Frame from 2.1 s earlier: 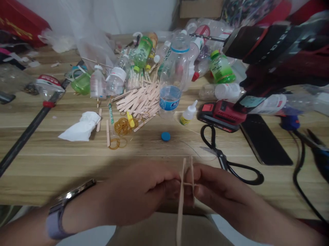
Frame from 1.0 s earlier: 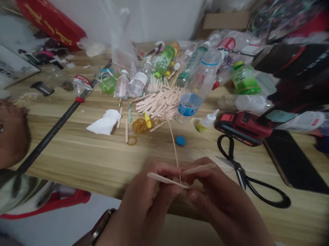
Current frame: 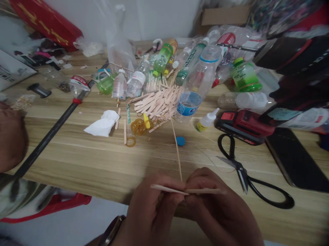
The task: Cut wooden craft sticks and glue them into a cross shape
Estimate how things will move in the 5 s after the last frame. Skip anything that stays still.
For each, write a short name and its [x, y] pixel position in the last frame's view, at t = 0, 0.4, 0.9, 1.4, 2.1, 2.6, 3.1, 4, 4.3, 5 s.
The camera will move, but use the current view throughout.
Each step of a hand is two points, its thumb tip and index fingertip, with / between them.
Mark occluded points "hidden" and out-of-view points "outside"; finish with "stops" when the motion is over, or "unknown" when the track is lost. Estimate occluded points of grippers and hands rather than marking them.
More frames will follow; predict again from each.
long thin bamboo skewer: [177, 152] [176, 152] [241, 185] [152, 172] [150, 186] [150, 191] [151, 195] [143, 213] [152, 225] [151, 222]
flat wooden craft stick: [195, 191] [196, 189] [309, 229] [263, 214] [246, 228] [250, 228] [245, 234] [227, 225] [197, 227] [197, 227]
flat wooden craft stick: [176, 191] [178, 192] outside [281, 208] [255, 225] [255, 217] [255, 229] [233, 215] [199, 213] [200, 215]
left hand: [177, 191]/[184, 192] [180, 195]/[182, 192] [223, 176]/[234, 174] [207, 192]/[220, 207] [187, 213]/[207, 230] [192, 208]/[211, 221] unknown
right hand: [186, 192]/[183, 197] [190, 192]/[187, 200] [278, 210]/[268, 222] [257, 210]/[244, 201] [251, 224]/[245, 232] [245, 227]/[241, 191] [238, 236]/[239, 203] [232, 229]/[217, 245] [198, 230]/[188, 241] [198, 225]/outside

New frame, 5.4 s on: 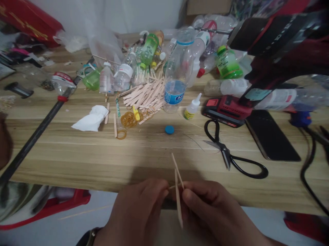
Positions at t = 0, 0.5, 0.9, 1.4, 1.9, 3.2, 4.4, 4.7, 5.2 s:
long thin bamboo skewer: [131, 199] [151, 203] [148, 190] [178, 180] [177, 179] [105, 188] [112, 174] [112, 171] [111, 172]
flat wooden craft stick: [178, 195] [188, 170] [168, 153] [172, 124] [170, 125] [170, 190] [176, 187] [173, 181] [177, 176]
flat wooden craft stick: [182, 183] [184, 162] [165, 152] [172, 127] [171, 128] [174, 198] [180, 198] [177, 192] [177, 190]
left hand: [160, 191]/[167, 202] [141, 182]/[152, 183] [143, 160]/[149, 144] [168, 128]/[166, 132] [170, 129]/[167, 134] unknown
right hand: [177, 189]/[183, 220] [184, 165]/[185, 184] [171, 155]/[169, 168] [176, 127]/[179, 135] [174, 131]/[179, 137] [172, 192]/[178, 201] [177, 194]/[174, 203] [179, 184]/[172, 193] [190, 183]/[175, 193]

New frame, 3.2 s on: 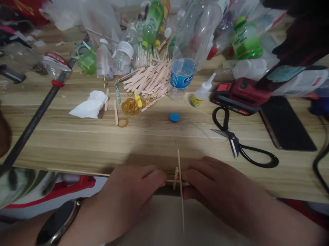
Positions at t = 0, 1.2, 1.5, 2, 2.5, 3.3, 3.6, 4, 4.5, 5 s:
long thin bamboo skewer: [107, 176] [115, 162] [115, 159] [114, 159] [116, 165] [138, 161] [134, 146] [138, 116] stops
flat wooden craft stick: [176, 178] [182, 176] [179, 170] [183, 165] [178, 169] [187, 161] [170, 146] [169, 130] stops
flat wooden craft stick: [181, 187] [186, 186] [183, 180] [183, 178] [182, 182] [190, 177] [259, 138] [208, 148] [193, 149] [187, 144]
black-handled scissors: [233, 139] [233, 139] [233, 139] [233, 139] [233, 139] [233, 139] [233, 139] [233, 139] [233, 136] [260, 148]
right hand: [179, 181]/[184, 189] [183, 182]/[180, 191] [185, 173]/[177, 181] [197, 172]/[181, 182] [184, 177]/[175, 191] [194, 163]/[194, 166] [248, 138]/[246, 146] [211, 140]/[208, 144] [225, 136]/[227, 132] [237, 162]/[236, 163]

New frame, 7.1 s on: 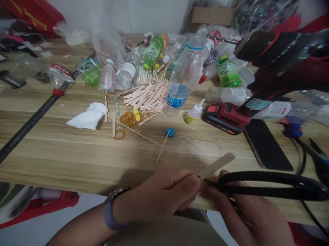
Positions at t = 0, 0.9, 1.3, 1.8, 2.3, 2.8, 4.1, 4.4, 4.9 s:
flat wooden craft stick: [202, 177] [208, 176] [188, 155] [185, 155] [186, 158] [187, 161] [188, 164] [188, 163] [180, 153]
black-handled scissors: [239, 186] [247, 198] [231, 176] [217, 170] [212, 171] [215, 178] [216, 175] [214, 172] [214, 170]
left hand: [206, 176]/[185, 201] [200, 168]/[181, 193] [185, 162]/[190, 173] [181, 163]/[183, 172] [169, 171]/[179, 175] [167, 174]/[180, 180] [168, 173]/[180, 182] [170, 173]/[181, 180] [172, 159]/[181, 150]
right hand: [212, 190]/[203, 190] [214, 185]/[204, 183] [208, 175]/[200, 174] [200, 173]/[193, 169] [199, 171]/[193, 172] [198, 177]/[192, 179] [199, 179]/[193, 184] [198, 177]/[194, 184] [208, 180]/[200, 175]

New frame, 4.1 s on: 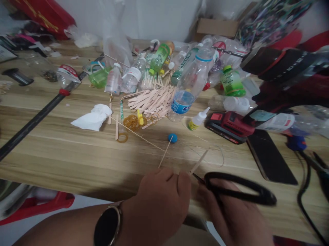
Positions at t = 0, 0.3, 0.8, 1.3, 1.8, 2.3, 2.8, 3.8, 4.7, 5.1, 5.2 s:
long thin bamboo skewer: [138, 135] [138, 135] [138, 135] [138, 135] [138, 135] [138, 135] [143, 138] [131, 201] [143, 187] [143, 183] [137, 184]
flat wooden craft stick: [166, 152] [166, 152] [166, 152] [166, 152] [166, 152] [166, 152] [174, 154] [214, 198] [208, 195] [202, 199] [200, 193]
flat wooden craft stick: [192, 172] [192, 171] [184, 161] [183, 169] [199, 178] [214, 168] [203, 166] [221, 186] [210, 184] [206, 189] [201, 185]
black-handled scissors: [220, 186] [218, 182] [218, 180] [220, 160] [222, 168] stops
left hand: [171, 181]/[184, 191] [174, 181]/[185, 188] [176, 166]/[185, 157] [179, 172]/[174, 190] [200, 183]/[189, 207] [172, 167]/[174, 173] [163, 148]/[166, 150] [184, 190]/[196, 195] [186, 187]/[194, 190] [181, 188]/[191, 195] [179, 189]/[188, 192]
right hand: [203, 188]/[196, 194] [202, 187]/[197, 193] [212, 190]/[203, 185] [216, 164]/[218, 161] [192, 181]/[179, 172] [208, 169]/[196, 170] [204, 165]/[191, 166] [221, 181]/[210, 194] [210, 181]/[201, 202] [202, 189]/[197, 212] [198, 188]/[196, 213]

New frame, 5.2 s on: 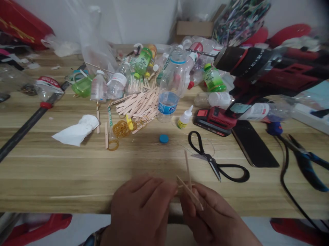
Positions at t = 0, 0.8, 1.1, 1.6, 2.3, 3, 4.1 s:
long thin bamboo skewer: [123, 193] [117, 194] [121, 196] [127, 197] [130, 194] [131, 191] [130, 194]
flat wooden craft stick: [189, 191] [177, 189] [185, 204] [189, 201] [184, 201] [180, 196] [176, 203]
flat wooden craft stick: [190, 183] [179, 188] [186, 204] [188, 212] [182, 210] [179, 205] [179, 214]
left hand: [168, 191]/[178, 191] [159, 185]/[169, 189] [165, 197]/[176, 206] [168, 208]/[175, 223] [164, 207]/[167, 226] [157, 202]/[164, 220] [161, 205]/[166, 222]
right hand: [186, 187]/[188, 212] [186, 185]/[182, 190] [190, 201]/[187, 212] [199, 207]/[186, 215] [193, 207]/[182, 218] [195, 206]/[181, 214] [192, 215]/[172, 217]

